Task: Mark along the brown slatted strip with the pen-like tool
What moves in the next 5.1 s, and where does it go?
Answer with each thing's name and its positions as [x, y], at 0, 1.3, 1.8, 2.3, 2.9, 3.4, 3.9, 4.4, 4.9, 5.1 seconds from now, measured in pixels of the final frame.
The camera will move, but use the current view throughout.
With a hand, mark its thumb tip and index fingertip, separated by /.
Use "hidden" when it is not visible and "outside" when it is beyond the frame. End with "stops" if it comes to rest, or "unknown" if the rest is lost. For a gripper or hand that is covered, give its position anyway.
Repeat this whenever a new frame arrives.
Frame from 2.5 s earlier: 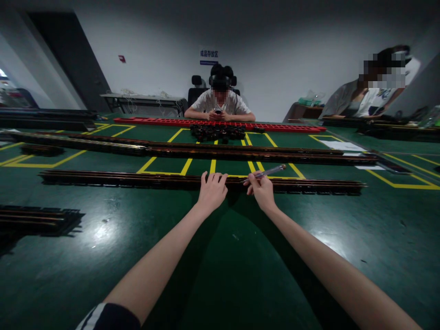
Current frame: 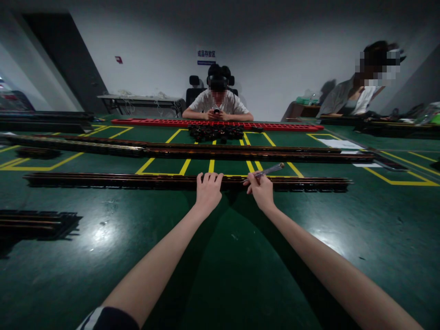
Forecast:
long brown slatted strip: [188, 182] [184, 183] [184, 182] [184, 182] [184, 183] [184, 183] [178, 182] [173, 181] stops

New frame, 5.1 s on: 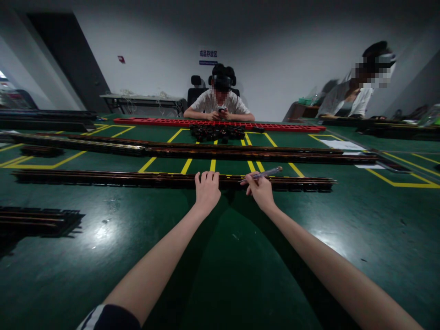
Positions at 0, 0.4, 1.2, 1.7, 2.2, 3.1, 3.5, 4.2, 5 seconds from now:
left hand: [214, 183]/[220, 175] [215, 182]/[220, 174] [227, 184]/[226, 175] stops

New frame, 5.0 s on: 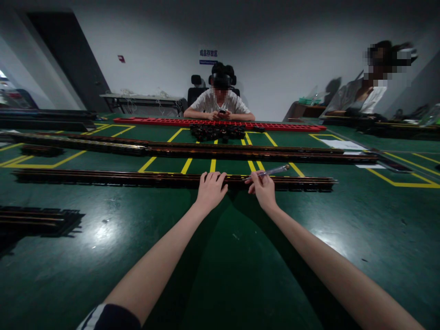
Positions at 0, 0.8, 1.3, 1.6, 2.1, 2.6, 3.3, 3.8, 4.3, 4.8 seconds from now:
long brown slatted strip: [175, 181] [174, 181] [171, 181] [167, 181] [162, 181] stops
left hand: [226, 184]/[226, 174] [226, 183]/[224, 176] [223, 182]/[224, 175] [220, 183]/[224, 175] [215, 184]/[224, 174] [214, 183]/[222, 174] [214, 183]/[222, 174] [215, 183]/[222, 174] [217, 182]/[222, 174] [227, 184]/[227, 174]

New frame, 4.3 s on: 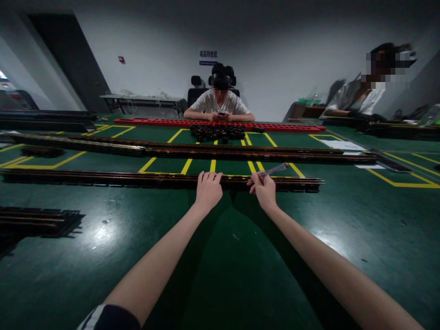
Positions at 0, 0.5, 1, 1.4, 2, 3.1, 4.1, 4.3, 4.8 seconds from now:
left hand: [217, 182]/[222, 175] [228, 184]/[228, 175] stops

